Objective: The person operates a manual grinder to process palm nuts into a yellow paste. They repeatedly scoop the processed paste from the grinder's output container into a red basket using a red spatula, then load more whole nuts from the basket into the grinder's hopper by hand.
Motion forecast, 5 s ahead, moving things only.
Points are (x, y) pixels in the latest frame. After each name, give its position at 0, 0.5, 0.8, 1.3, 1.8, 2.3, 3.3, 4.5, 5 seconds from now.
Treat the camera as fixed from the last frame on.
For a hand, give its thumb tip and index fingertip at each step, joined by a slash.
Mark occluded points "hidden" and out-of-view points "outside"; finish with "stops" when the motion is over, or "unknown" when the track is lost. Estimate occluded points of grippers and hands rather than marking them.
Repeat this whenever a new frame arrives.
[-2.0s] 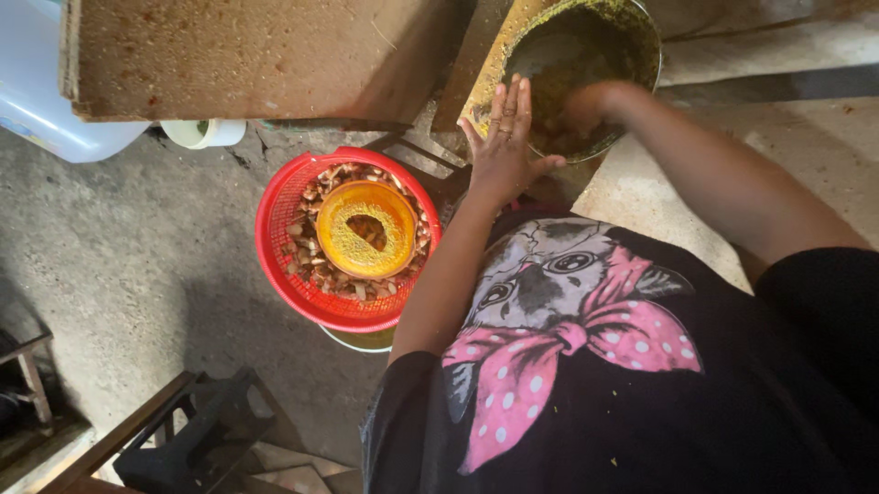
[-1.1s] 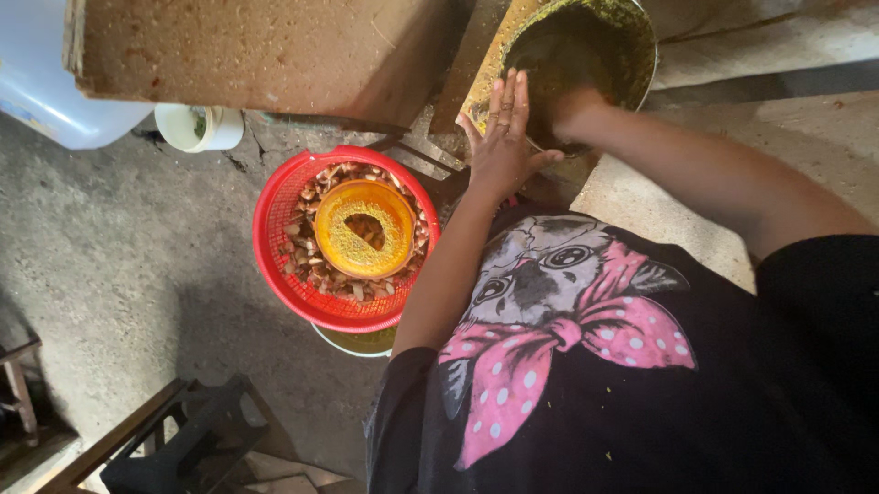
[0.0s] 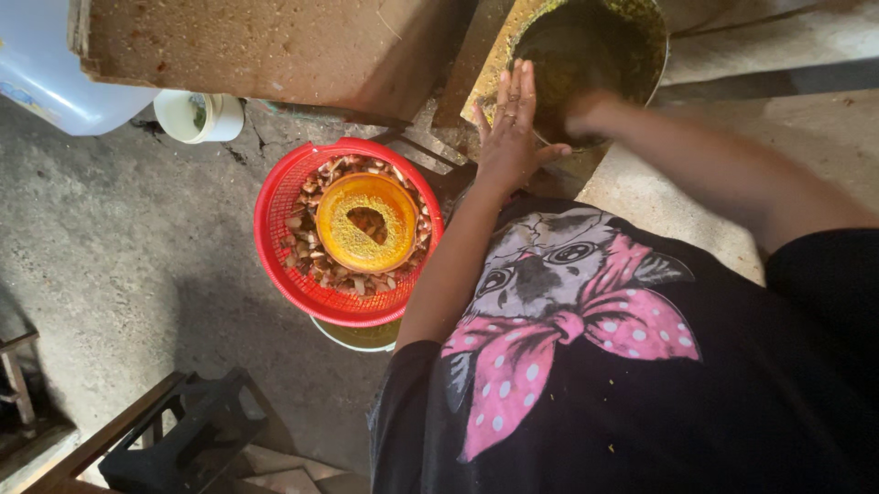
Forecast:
orange plastic funnel bowl: (367, 222) (367, 222) (367, 222) (367, 222) (367, 222) (367, 222) (367, 222) (257, 419) (248, 436)
red spatula: (605, 64) (583, 100) (580, 89) (572, 66) (562, 34) (361, 279) (397, 136) (347, 340) (319, 359)
left hand: (568, 155)/(527, 66) (568, 154)/(525, 64) (543, 137)/(488, 73) (368, 244)/(333, 267) (371, 247)/(344, 268) (352, 291)/(321, 298) (394, 268)/(378, 268) (290, 389)/(291, 374) (287, 408)/(291, 389)
right hand: (557, 124)/(554, 124) (571, 64)/(568, 64) (551, 79)/(548, 77) (565, 85)/(553, 84) (592, 78)/(581, 70) (395, 278)/(368, 272) (412, 160)/(407, 139) (365, 331)/(332, 319) (351, 347)/(315, 337)

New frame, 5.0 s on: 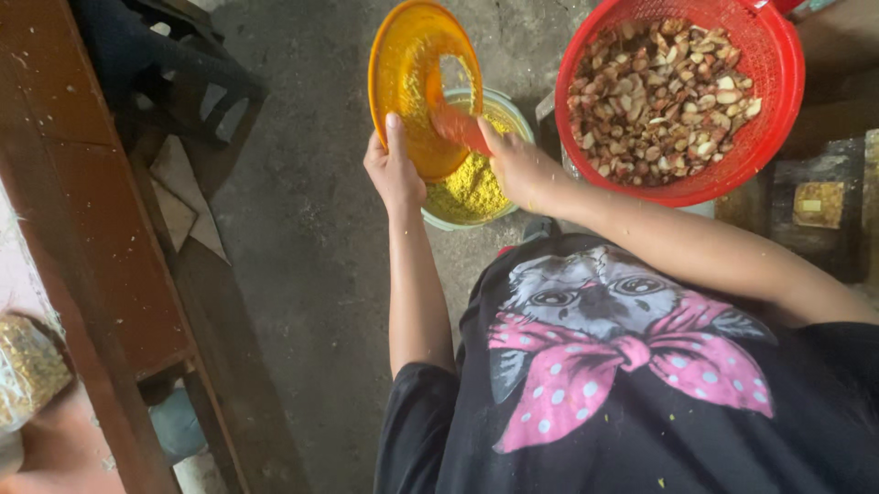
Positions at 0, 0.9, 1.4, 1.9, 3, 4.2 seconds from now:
orange plastic funnel bowl: (423, 91) (403, 94) (398, 98) (380, 99) outside outside
red spatula: (459, 129) (491, 120) (477, 137) (467, 163) outside outside
left hand: (391, 120)/(402, 112) (353, 122)/(377, 116) (340, 137)/(362, 125) (346, 125)/(361, 111) (833, 291)/outside (607, 170)/(592, 131)
right hand: (499, 160)/(489, 112) (529, 144)/(512, 112) (510, 160)/(497, 125) (504, 180)/(487, 152) outside outside

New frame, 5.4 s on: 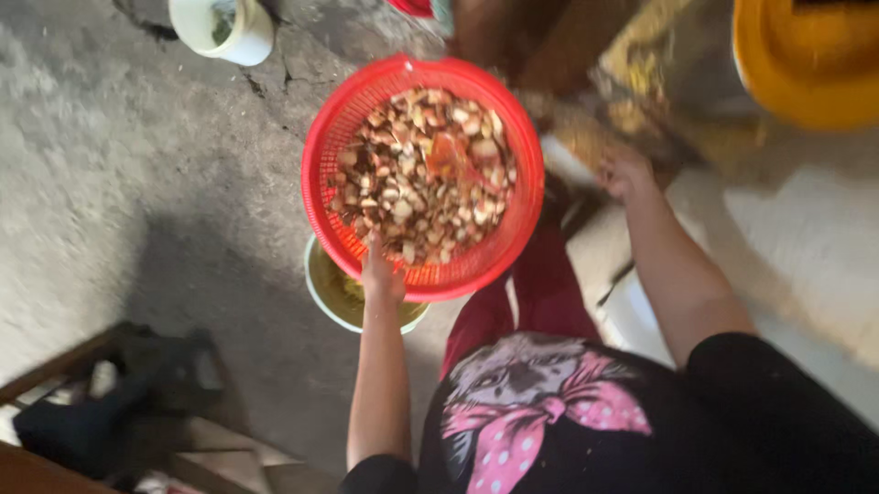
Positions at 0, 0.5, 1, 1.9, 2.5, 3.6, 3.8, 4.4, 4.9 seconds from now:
handful of brown nut pieces: hidden hidden hidden (377, 235) (368, 208) (696, 166) (721, 154) (679, 171) (676, 157)
left hand: (372, 237)/(375, 238) (366, 231)/(359, 234) (367, 206)/(366, 219) (342, 221)/(349, 220) (344, 229)/(335, 216) (717, 194)/(711, 137) (719, 171)/(724, 127) (622, 112)/(630, 94) (567, 144)/(552, 131)
right hand: (610, 137)/(609, 132) (628, 148)/(619, 144) (409, 231)/(428, 207) (376, 212)/(375, 227) (403, 196)/(392, 197) (742, 186)/(720, 150) (735, 167)/(749, 143) (653, 199)/(700, 157) (651, 196)/(690, 149)

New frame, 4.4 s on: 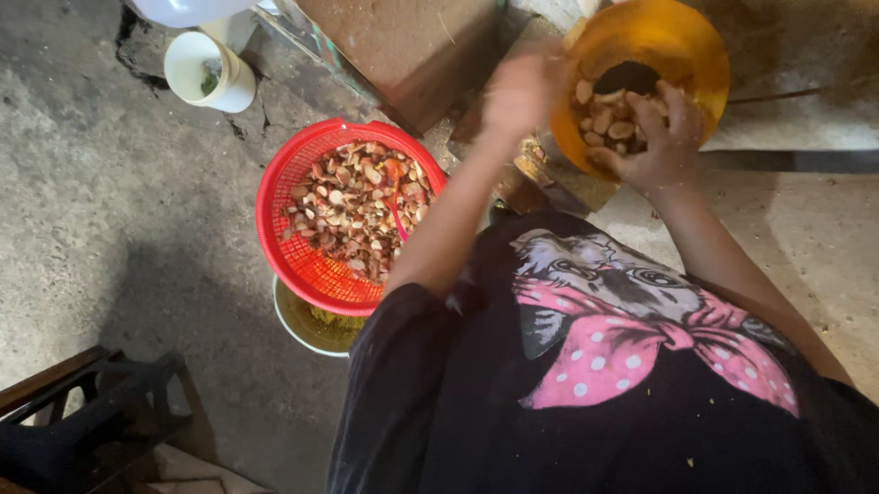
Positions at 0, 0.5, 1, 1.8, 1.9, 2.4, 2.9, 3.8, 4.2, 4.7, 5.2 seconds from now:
handful of brown nut pieces: (614, 119) (608, 107) (605, 93) (616, 95) (617, 97) (612, 109) (603, 113) (616, 116) (594, 109) hidden hidden
left hand: (558, 76)/(564, 60) (530, 130)/(516, 121) (532, 89)/(530, 65) (583, 107)/(586, 59) (586, 107)/(577, 56) (602, 118)/(592, 62) (563, 64)/(566, 56) (596, 123)/(594, 69) (475, 107)/(470, 87) (355, 249)/(343, 244) (388, 227)/(370, 222)
right hand: (596, 152)/(629, 102) (593, 148)/(618, 96) (595, 130)/(622, 80) (613, 123)/(648, 75) (618, 119)/(649, 81) (600, 134)/(625, 83) (597, 133)/(610, 95) (629, 99)/(630, 72) (597, 141)/(610, 82) (668, 110)/(684, 80) (671, 128)/(687, 78)

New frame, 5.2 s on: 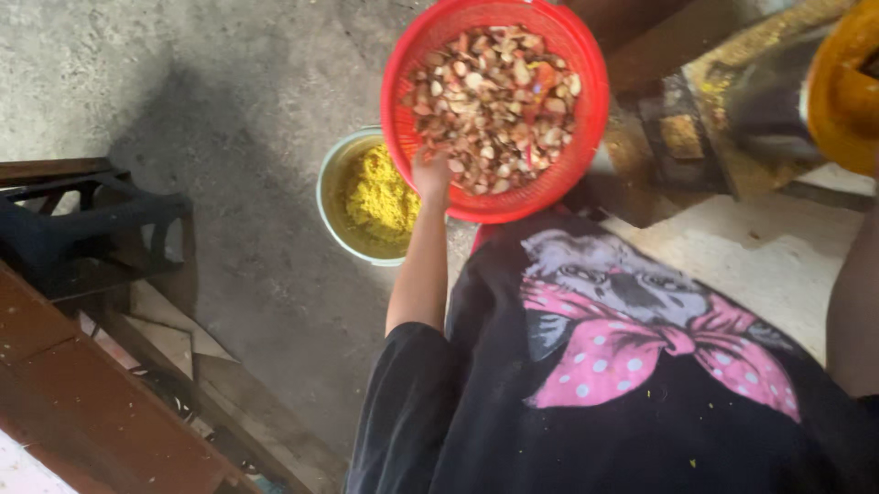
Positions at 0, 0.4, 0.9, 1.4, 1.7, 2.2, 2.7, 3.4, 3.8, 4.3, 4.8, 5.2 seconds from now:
handful of brown nut pieces: hidden hidden (476, 100) (465, 85) (462, 66) (449, 53) (375, 71) (529, 57) (758, 102) (785, 93) (768, 103) (761, 123)
left hand: (446, 149)/(429, 137) (453, 119)/(420, 79) (465, 92)/(438, 75) (451, 63)/(429, 72) (455, 63)/(441, 74) (463, 58)/(426, 31) (390, 134)/(334, 60) (540, 131)/(481, 8) (787, 123)/(759, 46) (781, 91)/(756, 56) (756, 78)/(740, 56) (768, 75)/(751, 56)
right hand: (785, 152)/(832, 105) (531, 131)/(543, 93) (490, 77)/(522, 81) (473, 63)/(494, 78) (476, 66)/(473, 85) (477, 49)/(467, 47) (399, 102)/(402, 53) (563, 106)/(593, 48) (794, 125)/(810, 104) (800, 95)/(820, 78) (799, 101)/(798, 94) (738, 144)/(787, 108)

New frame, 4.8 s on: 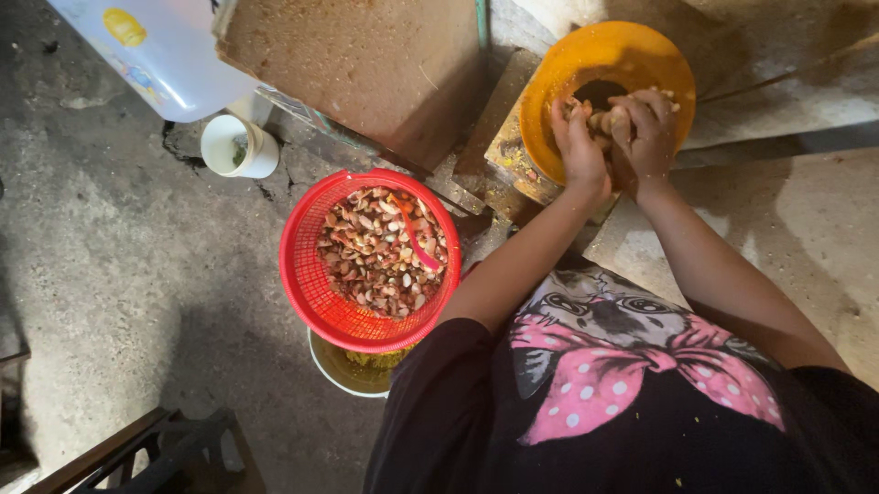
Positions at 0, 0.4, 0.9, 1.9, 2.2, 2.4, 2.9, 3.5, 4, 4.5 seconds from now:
handful of brown nut pieces: (602, 121) (609, 135) (606, 133) (609, 131) (605, 131) (601, 134) (606, 130) (604, 132) (615, 135) (609, 139)
left hand: (580, 110)/(564, 96) (588, 102)/(575, 88) (596, 161)/(570, 87) (590, 158)/(571, 106) (590, 155)/(567, 98) (587, 158)/(559, 98) (575, 152)/(569, 95) (583, 148)/(569, 106) (585, 170)/(595, 121) (587, 169)/(586, 120)
right hand: (616, 113)/(615, 105) (598, 162)/(613, 121) (610, 154)/(609, 116) (618, 145)/(635, 124) (599, 159)/(625, 125) (599, 169)/(617, 132) (604, 154)/(615, 130) (588, 159)/(609, 124) (605, 148)/(617, 127) (607, 157)/(614, 127)

